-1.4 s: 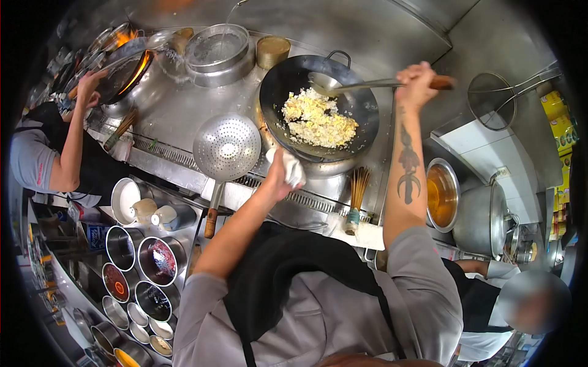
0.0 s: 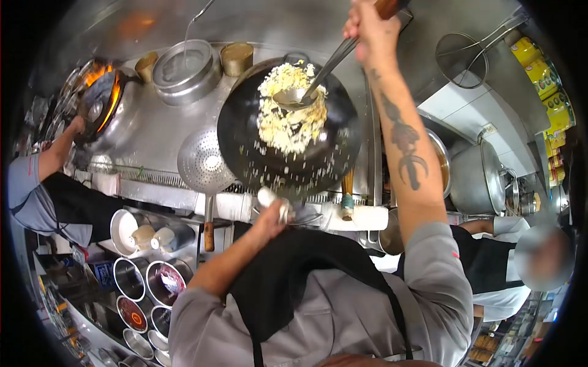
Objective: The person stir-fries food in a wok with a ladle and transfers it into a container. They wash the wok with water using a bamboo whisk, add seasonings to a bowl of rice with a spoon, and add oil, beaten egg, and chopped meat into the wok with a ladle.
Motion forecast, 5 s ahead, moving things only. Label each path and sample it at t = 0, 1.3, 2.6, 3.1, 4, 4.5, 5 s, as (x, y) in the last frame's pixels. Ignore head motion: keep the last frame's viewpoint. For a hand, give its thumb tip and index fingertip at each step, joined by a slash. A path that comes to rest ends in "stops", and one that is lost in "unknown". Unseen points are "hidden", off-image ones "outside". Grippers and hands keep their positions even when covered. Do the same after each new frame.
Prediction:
black wok: (288, 131) (289, 100) (290, 100) (290, 98) (288, 103) (290, 132) (295, 125)
steel ladle with wooden handle: (338, 55) (315, 60) (359, 82) (339, 74) (318, 78) (345, 56) (330, 69)
white cloth: (276, 204) (279, 151) (279, 151) (280, 151) (281, 154) (273, 205) (275, 193)
egg fried rice: (291, 110) (279, 100) (289, 104) (285, 103) (287, 113) (288, 106) (290, 100)
left hand: (284, 192)/(288, 192) (285, 145)/(286, 146) (287, 146)/(287, 146) (287, 145)/(288, 146) (288, 147)/(291, 149) (281, 195)/(285, 197) (283, 190)/(286, 193)
right hand: outside/(361, 13) (315, 16)/(321, 19) (401, 49)/(401, 55) (369, 38)/(370, 44) (313, 37)/(324, 45) outside/(369, 14) (342, 20)/(346, 27)

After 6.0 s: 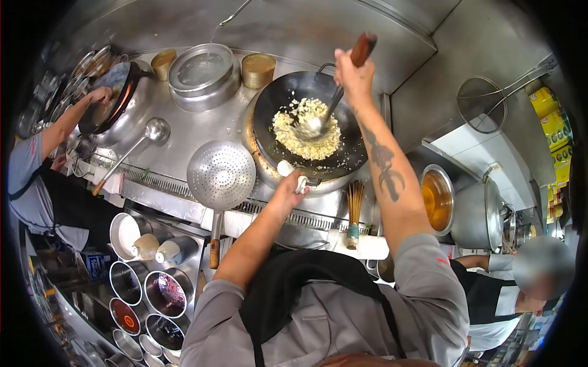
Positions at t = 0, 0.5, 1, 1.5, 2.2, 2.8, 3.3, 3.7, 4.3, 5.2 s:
black wok: (310, 126) (312, 133) (311, 158) (315, 144) (312, 123) (309, 124) (310, 134) (312, 146) (313, 149) (311, 125)
steel ladle with wooden handle: (337, 95) (353, 121) (393, 104) (370, 111) (350, 97) (339, 97) (359, 121) (371, 114) (375, 117) (350, 96)
white cloth: (293, 175) (300, 185) (288, 234) (287, 208) (291, 175) (291, 174) (299, 188) (290, 214) (289, 217) (294, 177)
egg fried rice: (306, 129) (320, 144) (331, 145) (325, 134) (313, 126) (312, 134) (318, 150) (322, 145) (326, 143) (312, 135)
left hand: (303, 171)/(302, 173) (307, 181)/(309, 184) (296, 221)/(301, 223) (295, 204)/(298, 208) (299, 170)/(299, 172) (299, 172)/(300, 173) (305, 186)/(309, 189) (297, 210)/(300, 211) (296, 214)/(299, 214) (302, 173)/(303, 174)
right hand: (336, 53)/(344, 60) (357, 74)/(364, 84) (418, 49)/(421, 63) (396, 64)/(398, 72) (358, 53)/(364, 63) (345, 52)/(353, 62) (377, 74)/(383, 85) (398, 66)/(399, 71) (395, 66)/(401, 74) (360, 56)/(364, 65)

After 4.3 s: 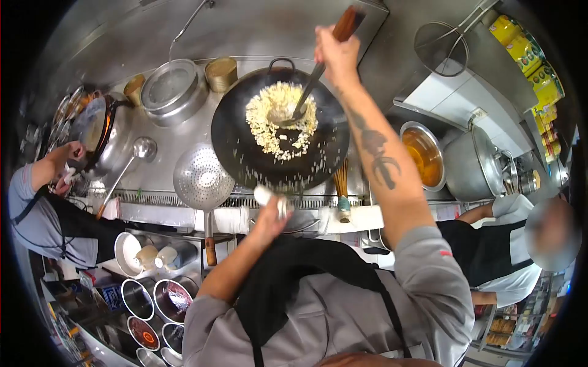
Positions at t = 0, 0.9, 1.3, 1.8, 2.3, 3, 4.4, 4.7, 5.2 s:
black wok: (280, 130) (274, 109) (272, 111) (275, 111) (273, 144) (281, 137) (274, 110) stops
steel ladle with wooden handle: (314, 79) (291, 69) (287, 69) (300, 90) (341, 80) (325, 79) (285, 71) (282, 86) (324, 84)
white cloth: (272, 200) (269, 161) (270, 162) (270, 161) (278, 201) (273, 184) (269, 161) stops
egg fried rice: (281, 118) (271, 116) (270, 119) (276, 122) (272, 144) (277, 134) (268, 118) (269, 116) (277, 118)
left hand: (277, 195)/(281, 196) (275, 156)/(277, 156) (276, 154)/(278, 155) (278, 155)/(279, 156) (283, 186)/(289, 187) (279, 173)/(285, 176) (274, 155)/(276, 155) stops
right hand: (319, 28)/(327, 33) (289, 31)/(296, 38) (287, 25)/(294, 32) (293, 45)/(304, 54) (371, 15)/(377, 27) (346, 5)/(349, 19) (280, 31)/(286, 35) (263, 43)/(275, 46) (330, 44)/(337, 53)

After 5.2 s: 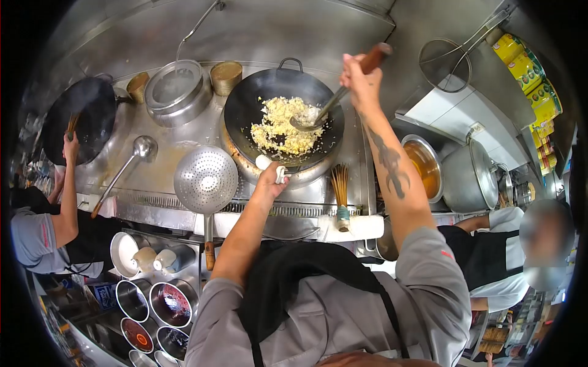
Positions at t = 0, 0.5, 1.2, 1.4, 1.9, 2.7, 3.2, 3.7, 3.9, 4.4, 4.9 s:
black wok: (284, 117) (284, 117) (286, 118) (288, 118) (289, 119) (287, 135) (286, 123) (285, 118) (284, 119) (290, 132) (294, 146)
steel ladle with wooden handle: (336, 96) (331, 155) (340, 137) (323, 129) (356, 165) (350, 185) (355, 171) (352, 141) (312, 140) (342, 168) (345, 164)
white cloth: (271, 168) (271, 168) (269, 168) (267, 168) (266, 168) (279, 194) (272, 174) (272, 168) (272, 169) (279, 177) (282, 208)
egg fried rice: (286, 127) (285, 128) (290, 125) (289, 125) (293, 126) (292, 135) (296, 112) (288, 119) (289, 120) (298, 147) (306, 112)
left hand: (278, 162)/(280, 164) (279, 162)/(280, 164) (277, 162)/(277, 164) (276, 162)/(276, 164) (273, 162)/(273, 164) (281, 182)/(288, 185) (280, 169)/(280, 170) (280, 162)/(279, 164) (281, 163)/(280, 164) (283, 189)/(288, 191) (283, 198)/(288, 202)
right hand: (344, 57)/(350, 67) (374, 183)/(362, 170) (352, 166)/(356, 150) (324, 148)/(325, 141) (385, 191)/(381, 174) (391, 210)/(382, 190) (388, 204)/(385, 186) (366, 165)/(367, 156) (322, 157)/(322, 153) (373, 194)/(368, 180) (371, 179)/(365, 167)

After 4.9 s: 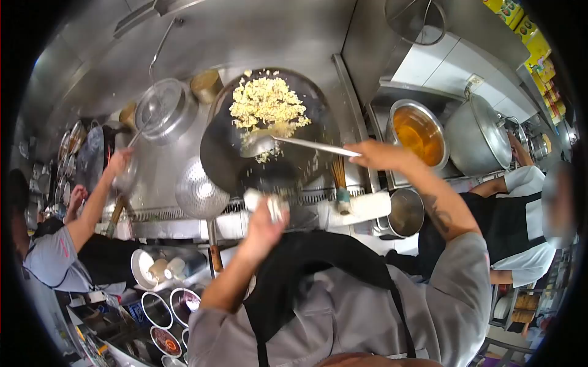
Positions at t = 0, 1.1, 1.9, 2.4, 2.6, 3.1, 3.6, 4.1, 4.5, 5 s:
black wok: (266, 139) (267, 128) (267, 137) (269, 128) (266, 127) (264, 140) (264, 117) (262, 112) (262, 113) (261, 145)
steel ladle with wooden handle: (320, 147) (315, 135) (319, 149) (314, 135) (318, 147) (325, 166) (326, 84) (292, 131) (292, 112) (312, 137)
white cloth: (266, 204) (262, 182) (263, 199) (267, 196) (260, 182) (263, 193) (255, 168) (260, 166) (261, 165) (268, 201)
egg fried rice: (267, 105) (267, 133) (263, 126) (265, 128) (265, 134) (257, 138) (262, 116) (261, 119) (259, 117) (266, 137)
left hand: (266, 193)/(271, 196) (265, 183)/(270, 185) (264, 191)/(267, 193) (271, 189)/(275, 193) (261, 171)/(265, 175) (263, 178)/(270, 180) (256, 160)/(259, 162) (263, 158)/(263, 159) (263, 158)/(263, 160) (269, 183)/(274, 186)
right hand: (351, 158)/(344, 146) (342, 153)/(338, 140) (353, 164)/(347, 153) (341, 157)/(339, 145) (351, 163)/(348, 153) (371, 179)/(359, 163) (351, 134)/(343, 123) (307, 149)/(304, 148) (302, 128)/(305, 126) (347, 156)/(345, 141)

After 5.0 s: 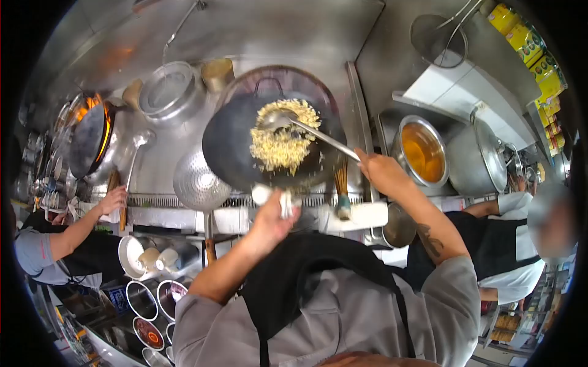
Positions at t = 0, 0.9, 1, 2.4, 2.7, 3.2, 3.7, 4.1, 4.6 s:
black wok: (273, 142) (275, 111) stops
steel ladle with wooden handle: (329, 140) (345, 127) (321, 129) (318, 113) (300, 131) (334, 137) (321, 175) (317, 169) (313, 161)
white cloth: (274, 199) (266, 160) (269, 161) (233, 216) (230, 221) stops
egg fried rice: (284, 135) (267, 115) (269, 114) (273, 119) (282, 127) (287, 148) (285, 198) (285, 198) (277, 162)
left hand: (281, 182)/(286, 185) (272, 155)/(272, 156) (273, 153)/(275, 156) (244, 232)/(220, 211) (256, 259)/(235, 248) (256, 336)/(239, 338) outside outside outside
right hand: (362, 163)/(361, 149) (363, 156)/(365, 147) (329, 152)/(331, 145) (332, 137)/(334, 133) (330, 150)/(325, 138) (357, 159)/(355, 153) (335, 180)/(340, 180) (326, 201)/(321, 194) (326, 171)/(330, 176)

